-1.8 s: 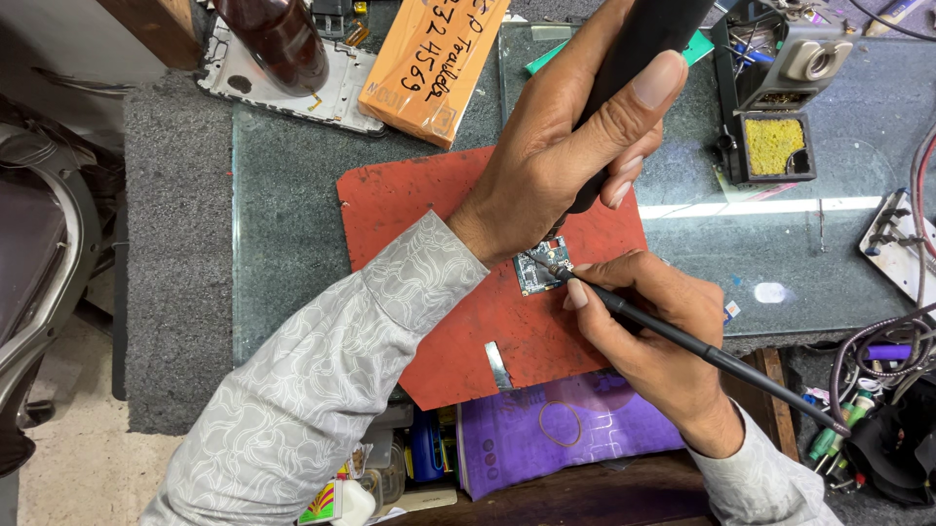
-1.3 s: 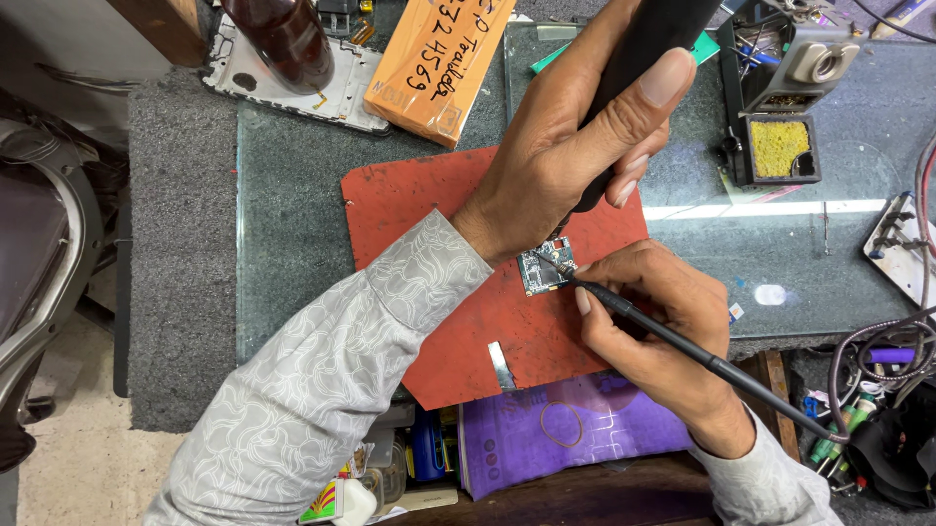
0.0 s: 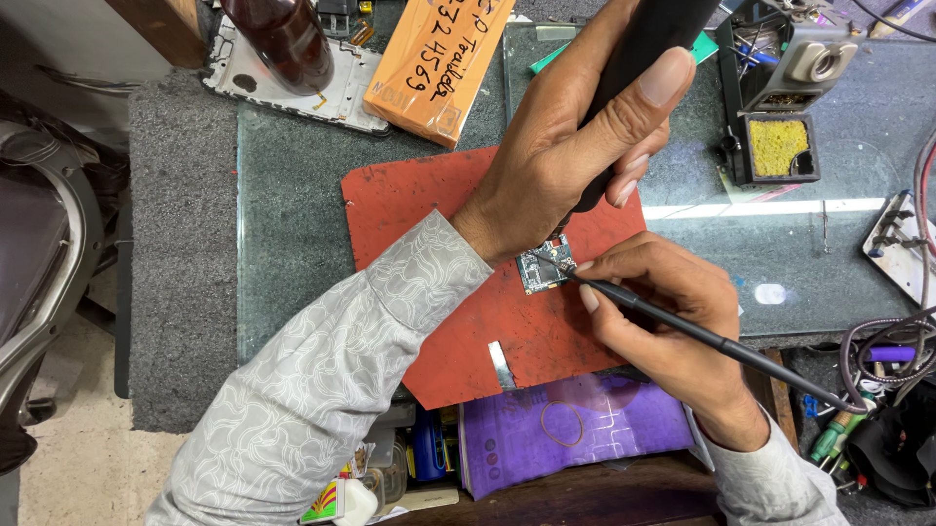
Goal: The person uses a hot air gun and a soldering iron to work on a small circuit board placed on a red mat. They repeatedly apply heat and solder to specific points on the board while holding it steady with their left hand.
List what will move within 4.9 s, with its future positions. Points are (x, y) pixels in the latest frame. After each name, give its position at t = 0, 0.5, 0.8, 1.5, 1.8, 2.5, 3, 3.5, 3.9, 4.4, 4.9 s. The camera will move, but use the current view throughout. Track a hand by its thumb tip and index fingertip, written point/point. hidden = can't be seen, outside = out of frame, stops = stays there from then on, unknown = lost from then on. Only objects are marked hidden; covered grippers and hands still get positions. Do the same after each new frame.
black soldering iron: (677, 323) (726, 276) (721, 267) (748, 291) (694, 328) (669, 328) (667, 327) (666, 327) (669, 327) (676, 333) (679, 337)
left hand: (663, 78)/(688, 9) (671, 65)/(684, 5) (668, 73)/(685, 3) (655, 77)/(681, 13) (647, 80)/(674, 36) (650, 86)/(679, 31) (646, 87)/(682, 26) (650, 86)/(682, 24) (651, 85)/(683, 23) (649, 82)/(681, 13) (651, 83)/(681, 23)
right hand: (590, 295)/(589, 275) (656, 243)/(664, 240) (653, 232)/(656, 239) (665, 242)/(672, 259) (603, 297)/(605, 280) (582, 292)/(587, 277) (581, 292)/(585, 277) (580, 292)/(584, 277) (584, 291)/(586, 273) (593, 295)/(593, 280) (600, 299)/(599, 284)

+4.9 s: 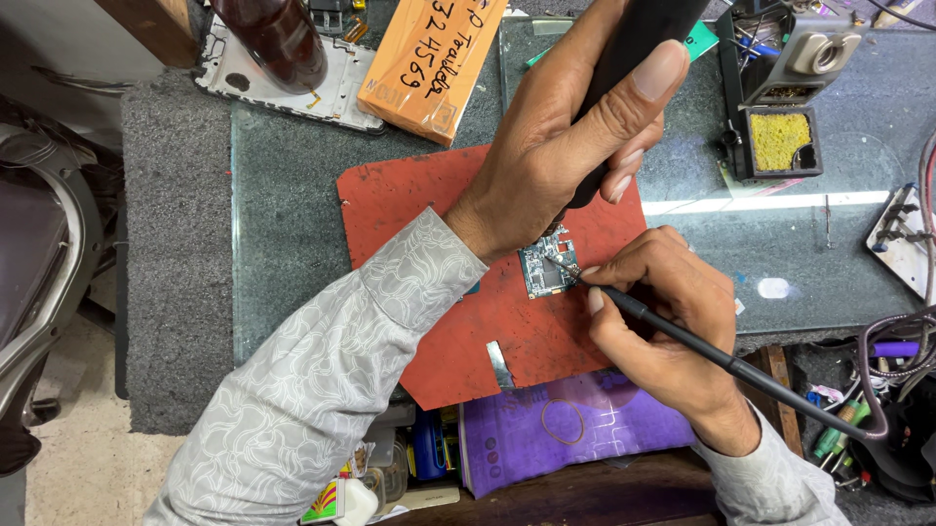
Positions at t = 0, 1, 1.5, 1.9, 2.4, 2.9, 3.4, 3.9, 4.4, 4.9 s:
left hand: (647, 76)/(678, 14) (655, 65)/outside (658, 72)/outside (661, 67)/(682, 2) (662, 66)/outside (661, 67)/outside (666, 67)/outside (663, 64)/outside (660, 67)/outside (666, 67)/outside

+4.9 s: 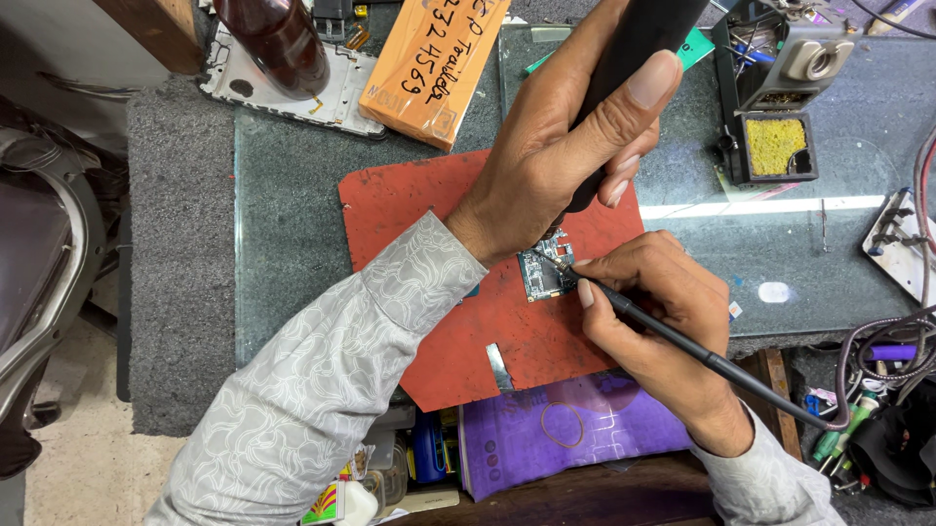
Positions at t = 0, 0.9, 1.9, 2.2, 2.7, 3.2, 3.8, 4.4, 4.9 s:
black soldering iron: (661, 330) (659, 330) (661, 330) (662, 330) (659, 330) (656, 331) (658, 330) (665, 332) (684, 309)
right hand: (582, 288)/(588, 273) (582, 290)/(586, 272) (584, 289)/(588, 271) (583, 289)/(586, 272) (582, 289)/(586, 274) (580, 292)/(584, 274) (581, 287)/(588, 275) (587, 286)/(591, 274) (604, 279)/(605, 259)

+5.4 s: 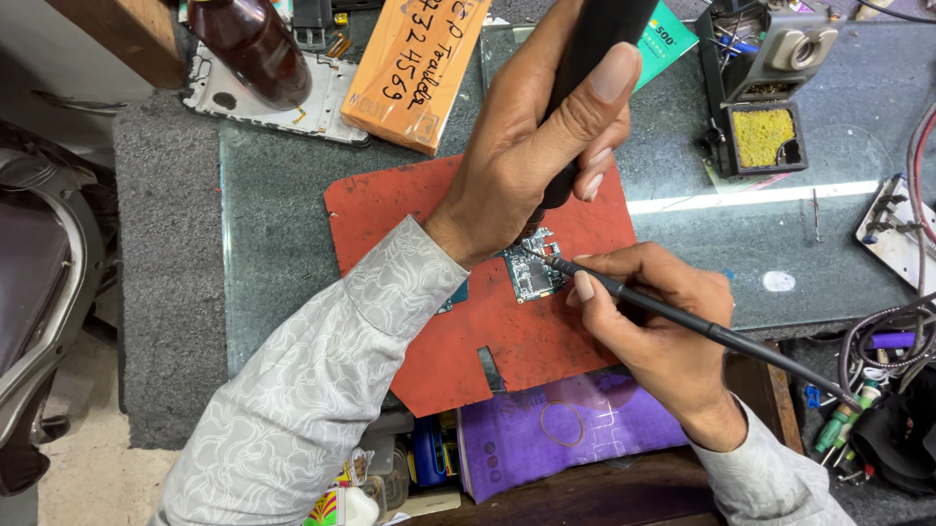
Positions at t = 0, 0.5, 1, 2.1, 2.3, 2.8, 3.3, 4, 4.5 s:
black hot air gun: (582, 73) (584, 77) (585, 77) (585, 77) (586, 76) (588, 78) (565, 83) (570, 92) (578, 10)
black soldering iron: (655, 307) (653, 312) (654, 314) (653, 315) (654, 316) (660, 316) (634, 289) (640, 305) (694, 254)
small circuit board: (535, 267) (535, 267) (535, 267) (535, 267) (535, 267) (535, 267) (536, 270) (553, 243) (549, 236)
left hand: (603, 80)/(637, 18) (616, 73)/(641, 17) (614, 77)/(641, 9) (618, 73)/(640, 9) (619, 72)/(640, 11) (618, 67)/(642, 4) (604, 44)/(627, 43) (586, 35)/(608, 60) outside
right hand: (582, 278)/(585, 264) (576, 283)/(580, 266) (578, 283)/(581, 266) (575, 283)/(582, 272) (577, 283)/(583, 272) (588, 281)/(593, 276) (560, 305)/(582, 233) (578, 257)/(599, 199) (648, 226)/(613, 202)

